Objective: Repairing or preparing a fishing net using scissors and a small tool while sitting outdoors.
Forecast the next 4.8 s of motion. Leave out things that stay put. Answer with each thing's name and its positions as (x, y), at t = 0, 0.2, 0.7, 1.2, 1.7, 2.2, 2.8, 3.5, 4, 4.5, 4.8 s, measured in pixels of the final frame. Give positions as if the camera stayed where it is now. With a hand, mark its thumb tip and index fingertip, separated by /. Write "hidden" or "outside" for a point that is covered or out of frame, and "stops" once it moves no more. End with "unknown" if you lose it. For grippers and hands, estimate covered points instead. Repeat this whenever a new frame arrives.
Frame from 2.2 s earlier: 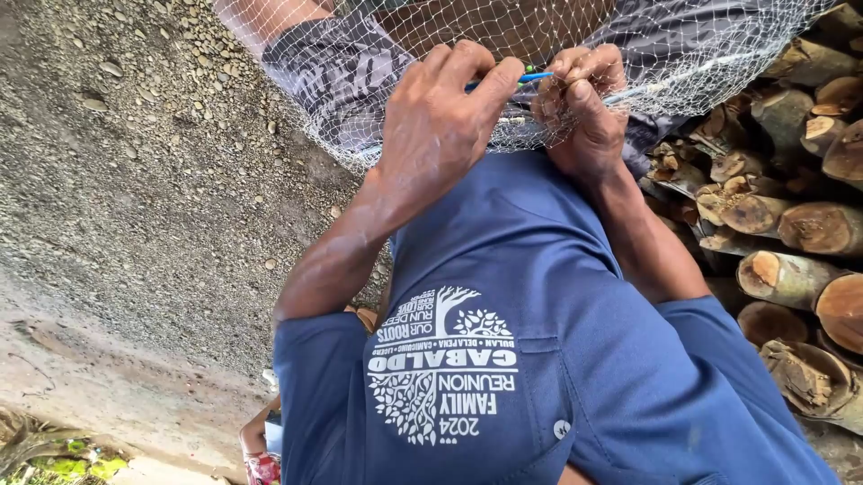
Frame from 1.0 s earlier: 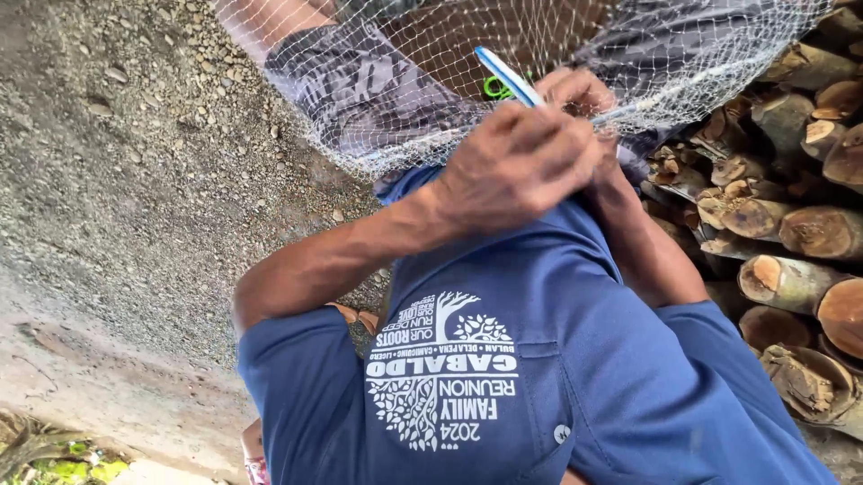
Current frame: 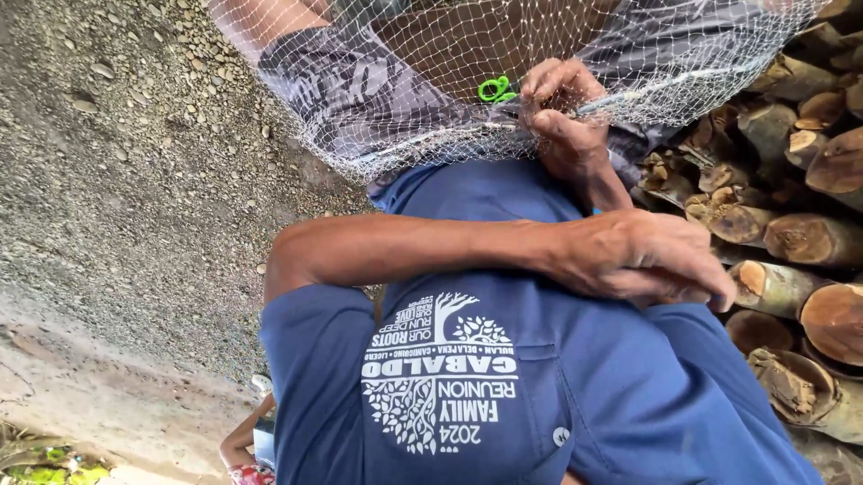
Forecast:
white fishing net: (506, 81) (503, 80) (508, 65) (506, 63) (517, 59) (518, 63) (519, 72) (513, 75) (518, 75) stops
blue netting needle: (670, 217) (729, 278) (512, 126) (538, 99) (537, 95) (523, 134) (398, 110) (480, 225) (417, 203) (374, 154) (372, 134)
left hand: (689, 304)/(727, 300) (705, 283)/(737, 295) (527, 123)/(533, 91) (533, 113)/(543, 89) (532, 114)/(532, 92) (533, 145)/(542, 126) (415, 128)/(428, 113) (503, 223)/(527, 196) (469, 195)/(486, 177) (415, 131)/(436, 117) (402, 99)/(422, 84)
right hand: (533, 120)/(546, 96) (566, 114)/(549, 96) (581, 71)/(565, 86) (587, 67)/(566, 82) (585, 71)/(564, 83) (573, 78)/(559, 85) (583, 72)/(580, 75) (582, 71)/(577, 72) (588, 70)/(582, 71) (582, 75)/(579, 74) (581, 73)/(577, 73)

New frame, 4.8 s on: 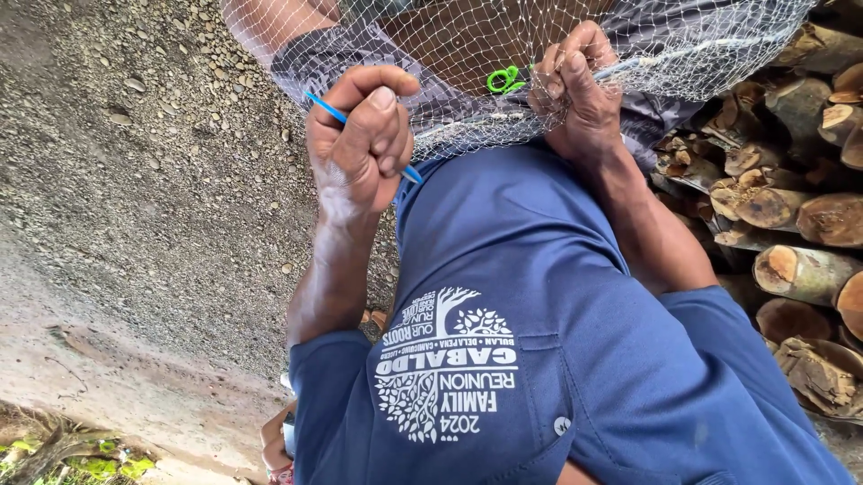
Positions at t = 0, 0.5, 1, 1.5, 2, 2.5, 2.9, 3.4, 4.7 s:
white fishing net: (512, 67) (507, 71) (497, 71) (506, 62) (505, 60) (504, 62) (501, 47) (512, 68) (518, 53)
blue netting needle: (361, 135) (535, 197) (558, 187) (530, 102) (521, 91) (520, 92) (554, 79) (536, 119) (526, 76)
left hand: (389, 99)/(407, 84) (611, 221)/(603, 143) (595, 190)/(603, 173) (517, 112)/(531, 90) (523, 104)/(523, 83) (524, 104)/(525, 85) (570, 101)/(574, 55) (521, 130)/(540, 110) (522, 91)/(512, 29)
right hand: (573, 62)/(571, 63) (547, 108)/(559, 79) (563, 71)/(559, 72) (587, 59)/(571, 64) (583, 64)/(568, 65) (581, 66)/(566, 67) (568, 77)/(555, 69) (566, 72)/(561, 70) (556, 81)/(555, 72)

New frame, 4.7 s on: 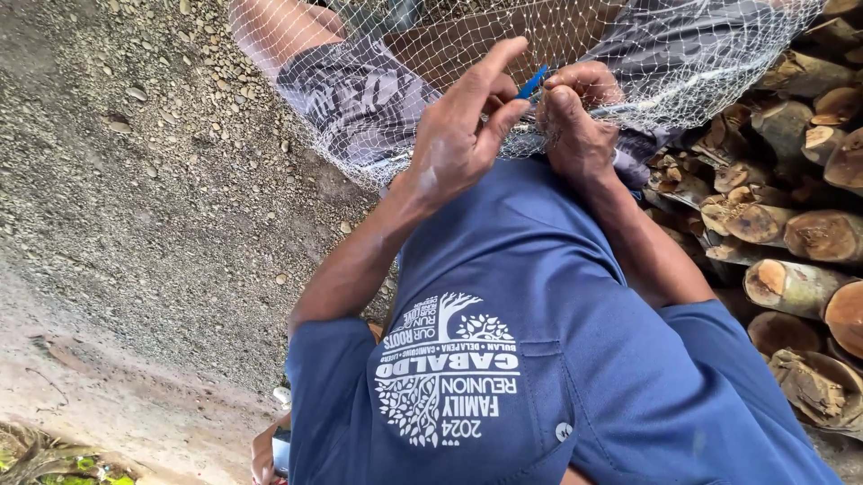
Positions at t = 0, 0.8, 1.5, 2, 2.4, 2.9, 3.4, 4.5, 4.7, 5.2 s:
white fishing net: (519, 67) (518, 68) (516, 79) (516, 82) (511, 81) (514, 101) (499, 104) (533, 48) (540, 40) (545, 34)
blue netting needle: (527, 89) (504, 104) (453, 163) (403, 152) (386, 108) (375, 142) (497, 299) (622, 367) stops
green-handled scissors: (511, 92) (511, 92) (511, 92) (511, 92) (511, 92) (511, 92) (511, 92) (511, 92) (539, 96) (546, 95)
left hand: (523, 103)/(513, 44) (510, 120)/(512, 109) (474, 156)/(480, 125) (453, 151)/(468, 142) (433, 90)/(452, 77) (410, 115)/(429, 110) (581, 410)/(617, 408) (519, 101)/(527, 81) (518, 101)/(520, 102) (498, 105)/(511, 99)
right hand: (555, 95)/(555, 86) (558, 97)/(555, 83) (542, 102)/(548, 81) (545, 101)/(549, 91) (538, 101)/(546, 92) (514, 145)/(515, 143) (579, 124)/(562, 127) (610, 60)/(595, 59) (599, 67)/(586, 40) (587, 65)/(582, 43)

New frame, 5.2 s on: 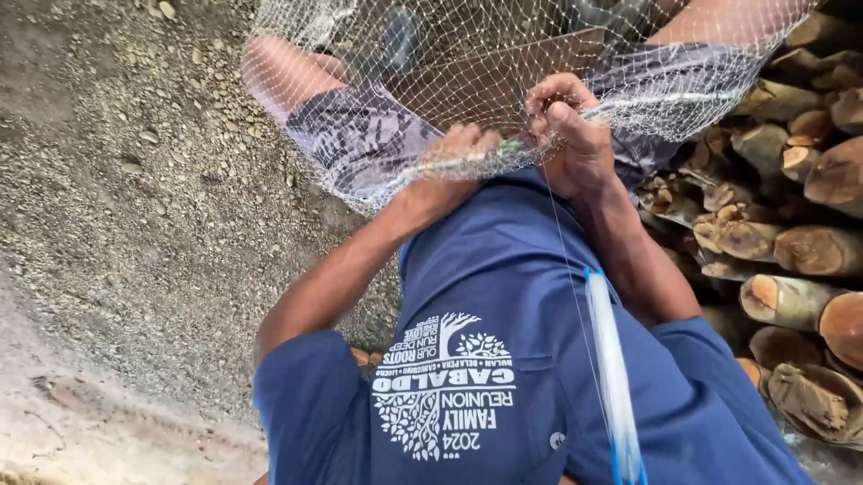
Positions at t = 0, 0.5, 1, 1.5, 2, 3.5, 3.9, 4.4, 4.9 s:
white fishing net: (512, 88) (503, 78) (493, 97) (487, 104) (478, 126) (488, 99) (487, 99) (491, 98) (477, 99)
green-handled scissors: (504, 143) (478, 218) (477, 248) (448, 277) (440, 263) (442, 161) (438, 158) (445, 154) (433, 156)
left hand: (478, 149)/(490, 143) (475, 169)/(467, 176) (473, 222)/(464, 227) (437, 265)/(459, 253) (428, 285)/(448, 256) (467, 143)/(475, 121) (470, 146)/(476, 114) (469, 143)/(477, 114) (469, 174)/(478, 126)
right hand: (552, 113)/(546, 94) (567, 82)/(563, 87) (587, 52)/(576, 60) (569, 135)/(545, 102) (549, 127)/(545, 122) (554, 122)/(546, 113) (552, 120)/(545, 111) (552, 114)/(542, 105) (550, 116)/(553, 112)

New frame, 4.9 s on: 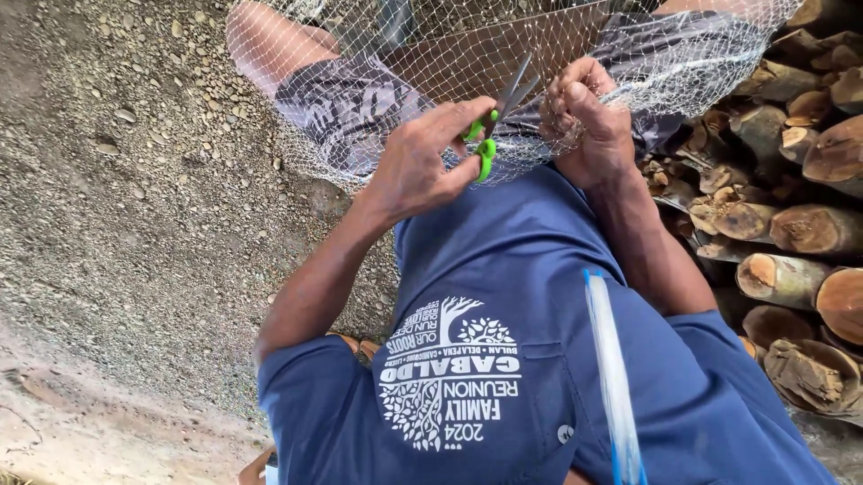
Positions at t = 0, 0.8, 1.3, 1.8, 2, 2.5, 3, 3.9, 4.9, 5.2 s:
white fishing net: (492, 70) (496, 76) (495, 83) (481, 87) (479, 90) (478, 92) (477, 91) (495, 93) (486, 89) (479, 85)
green-handled scissors: (495, 119) (508, 136) (530, 176) (535, 159) (533, 157) (530, 155) (532, 155) (414, 107) (485, 105) (483, 127)
left hand: (479, 151)/(492, 100) (486, 156)/(502, 119) (524, 217)/(546, 182) (527, 204)/(549, 167) (525, 200)/(547, 165) (521, 200)/(544, 162) (524, 198)/(545, 160) (438, 146)/(434, 119) (491, 125)/(477, 72) (492, 144)/(478, 92)
right hand: (569, 89)/(572, 85) (576, 99)/(578, 85) (590, 88)/(587, 85) (587, 91)/(589, 87) (584, 90)/(585, 86) (584, 90)/(581, 92) (583, 93)/(580, 98) (628, 76)/(605, 92) (633, 85)/(625, 89) (628, 61)/(616, 74)

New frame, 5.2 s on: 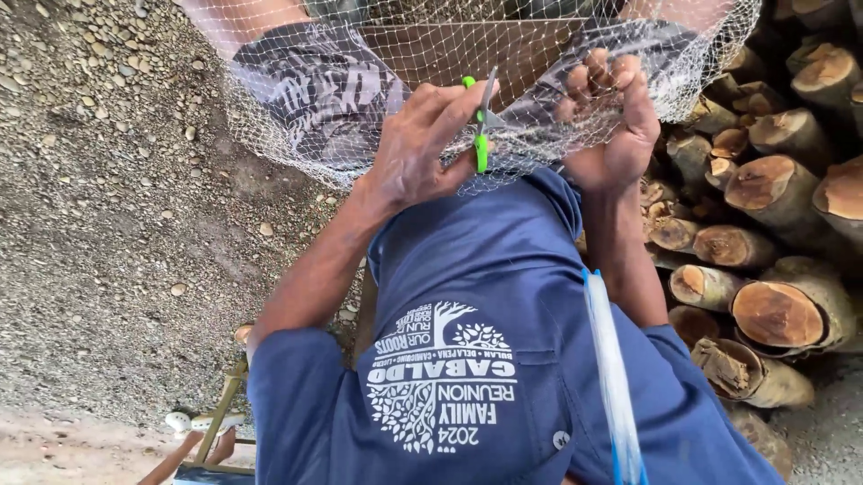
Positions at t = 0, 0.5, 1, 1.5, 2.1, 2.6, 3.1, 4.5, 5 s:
white fishing net: (485, 74) (482, 61) (484, 51) (478, 64) (480, 54) (487, 32) (505, 30) (488, 27) (494, 59)
green-handled scissors: (481, 119) (481, 116) (490, 118) (483, 116) (493, 112) (492, 107) (486, 113) outside (189, 30)
left hand: (484, 137)/(487, 82) (486, 137)/(482, 79) (490, 142)/(491, 86) (492, 138)/(489, 82) (496, 138)/(497, 85) (490, 137)/(502, 76) (496, 141)/(493, 87) outside (214, 59)/(201, 27)
right hand: (636, 78)/(625, 88) (638, 81)/(593, 40) (597, 68)/(595, 75) (605, 63)/(601, 67) (614, 65)/(610, 64) (629, 67)/(571, 48) (577, 31)/(564, 47) (608, 14)/(596, 31) (562, 61)/outside

